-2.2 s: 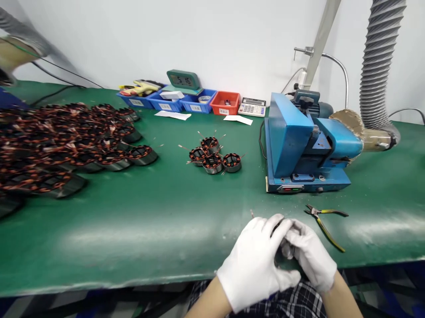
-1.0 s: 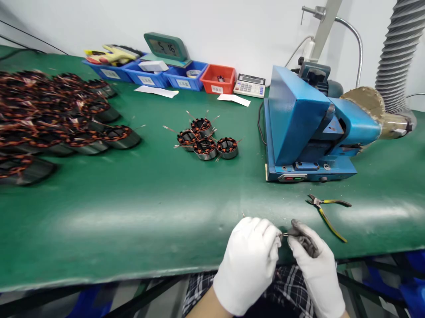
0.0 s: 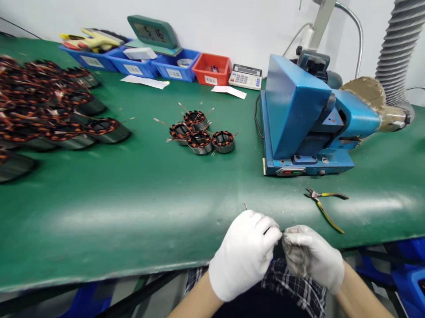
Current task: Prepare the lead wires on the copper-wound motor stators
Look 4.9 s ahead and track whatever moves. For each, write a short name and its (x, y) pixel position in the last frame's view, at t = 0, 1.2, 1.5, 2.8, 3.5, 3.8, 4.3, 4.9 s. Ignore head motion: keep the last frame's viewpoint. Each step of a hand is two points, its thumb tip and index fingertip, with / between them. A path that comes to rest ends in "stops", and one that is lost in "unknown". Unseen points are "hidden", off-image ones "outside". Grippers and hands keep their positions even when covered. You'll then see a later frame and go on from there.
left hand: (265, 241)/(275, 242) (267, 233)/(274, 235) (268, 234)/(279, 224) (267, 235)/(275, 238) (267, 235)/(274, 238) (267, 237)/(275, 238) (268, 237)/(274, 240) (265, 243)/(269, 242)
right hand: (282, 237)/(290, 255) (309, 229)/(308, 249) (305, 232)/(301, 244) (285, 236)/(282, 237) (282, 237)/(280, 238) (280, 234)/(285, 256) (282, 238)/(278, 239) (295, 236)/(291, 231)

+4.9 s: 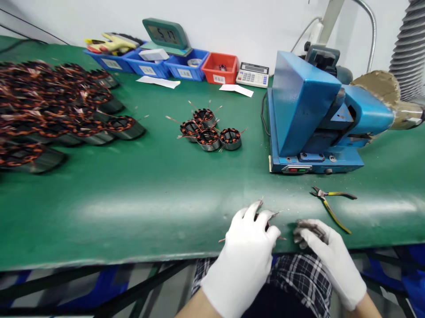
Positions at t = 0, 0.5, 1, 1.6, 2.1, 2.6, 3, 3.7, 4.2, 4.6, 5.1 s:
yellow-handled cutting pliers: (323, 195) (323, 195) (323, 195) (323, 195) (323, 195) (323, 195) (324, 198) (297, 250) (315, 253) (302, 250) (307, 249)
copper-wound motor stator: (255, 231) (259, 230) (261, 228) (263, 228) (262, 228) (263, 227) (263, 225) (261, 227) (267, 235) stops
left hand: (269, 239)/(274, 238) (270, 231)/(277, 234) (268, 238)/(277, 240) (269, 238)/(279, 238) (269, 238)/(279, 239) (272, 236)/(280, 239) (277, 233)/(285, 235) (273, 233)/(282, 236) (283, 241)/(287, 225) (281, 236)/(289, 241) (283, 238)/(287, 244)
right hand: (299, 233)/(295, 228) (284, 232)/(283, 231) (284, 233)/(289, 257) (283, 245)/(285, 251) (283, 242)/(288, 249) (314, 226)/(322, 248) (321, 204)/(332, 196) (289, 271)/(282, 266) (301, 270)/(293, 273) (292, 272)/(285, 261) (302, 264)/(298, 256)

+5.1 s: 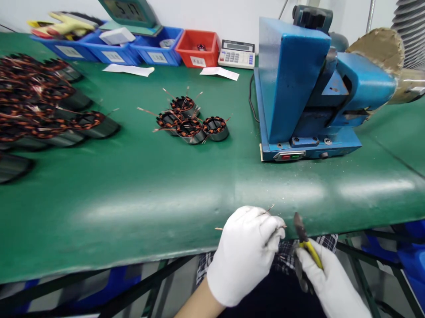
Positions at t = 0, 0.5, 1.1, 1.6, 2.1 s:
yellow-handled cutting pliers: (303, 237) (306, 238) (295, 244) (312, 239) (294, 249)
copper-wound motor stator: (258, 230) (260, 230) (261, 231) (258, 220) (240, 224)
left hand: (276, 229)/(281, 234) (272, 232)/(285, 225) (275, 233)/(286, 229) (290, 248)/(272, 243) (254, 221)/(262, 223)
right hand: (297, 251)/(294, 242) (293, 253)/(289, 262) (292, 267)/(290, 247) (303, 250)/(295, 245) (289, 268)/(284, 247)

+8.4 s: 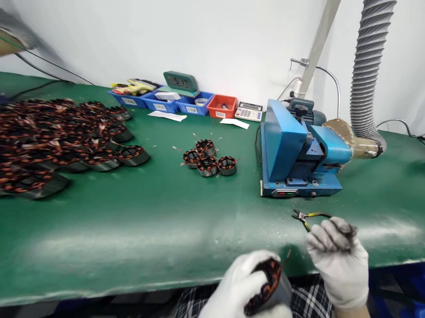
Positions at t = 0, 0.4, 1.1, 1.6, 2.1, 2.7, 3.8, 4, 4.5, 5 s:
right hand: (341, 230)/(337, 239) (285, 243)/(280, 240) (281, 248)/(279, 238) (274, 251)/(266, 241) (271, 246)/(272, 248) (274, 250)/(270, 239) (273, 260)/(270, 243) (272, 255)/(267, 240) (272, 252)/(268, 253) (275, 256)/(272, 255)

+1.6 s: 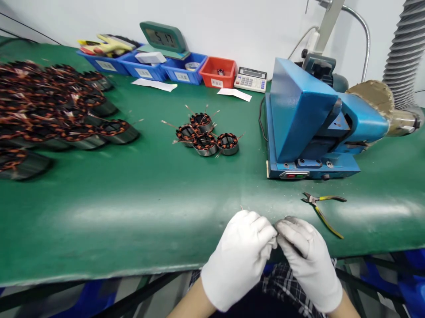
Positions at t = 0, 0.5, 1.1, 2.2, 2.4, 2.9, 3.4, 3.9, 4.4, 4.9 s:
left hand: (267, 239)/(269, 249) (267, 239)/(272, 246) (269, 235)/(272, 244) (269, 239)/(271, 246) (270, 239)/(269, 247) (267, 243)/(271, 250) (268, 242)/(271, 248) (268, 243)/(272, 249) (267, 243)/(273, 249) (264, 229)/(271, 219)
right hand: (284, 239)/(275, 228) (280, 234)/(281, 234) (283, 237)/(279, 225) (282, 246)/(279, 230) (282, 242)/(275, 227) (282, 240)/(277, 241) (285, 243)/(281, 241) (283, 243)/(280, 238) (284, 246)/(284, 248) (318, 229)/(316, 242)

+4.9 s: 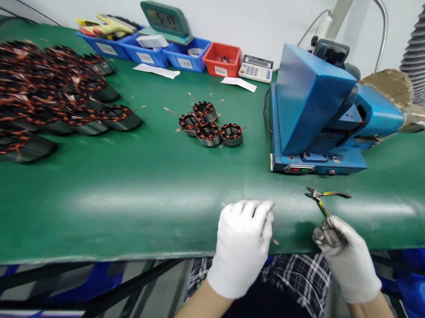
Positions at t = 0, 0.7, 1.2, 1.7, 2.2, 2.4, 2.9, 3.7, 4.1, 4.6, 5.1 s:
left hand: (265, 221)/(273, 212) (262, 229)/(267, 234) (263, 231)/(268, 234) (262, 235)/(270, 236) (261, 237)/(270, 236) (262, 238)/(270, 236) (262, 237)/(271, 237) (263, 229)/(275, 209) (257, 241)/(280, 224) (263, 234)/(271, 237) (260, 237)/(274, 235)
right hand: (321, 223)/(318, 236) (273, 223)/(277, 233) (278, 229)/(273, 229) (277, 234)/(278, 237) (277, 231)/(279, 243) (271, 235)/(278, 252) unknown

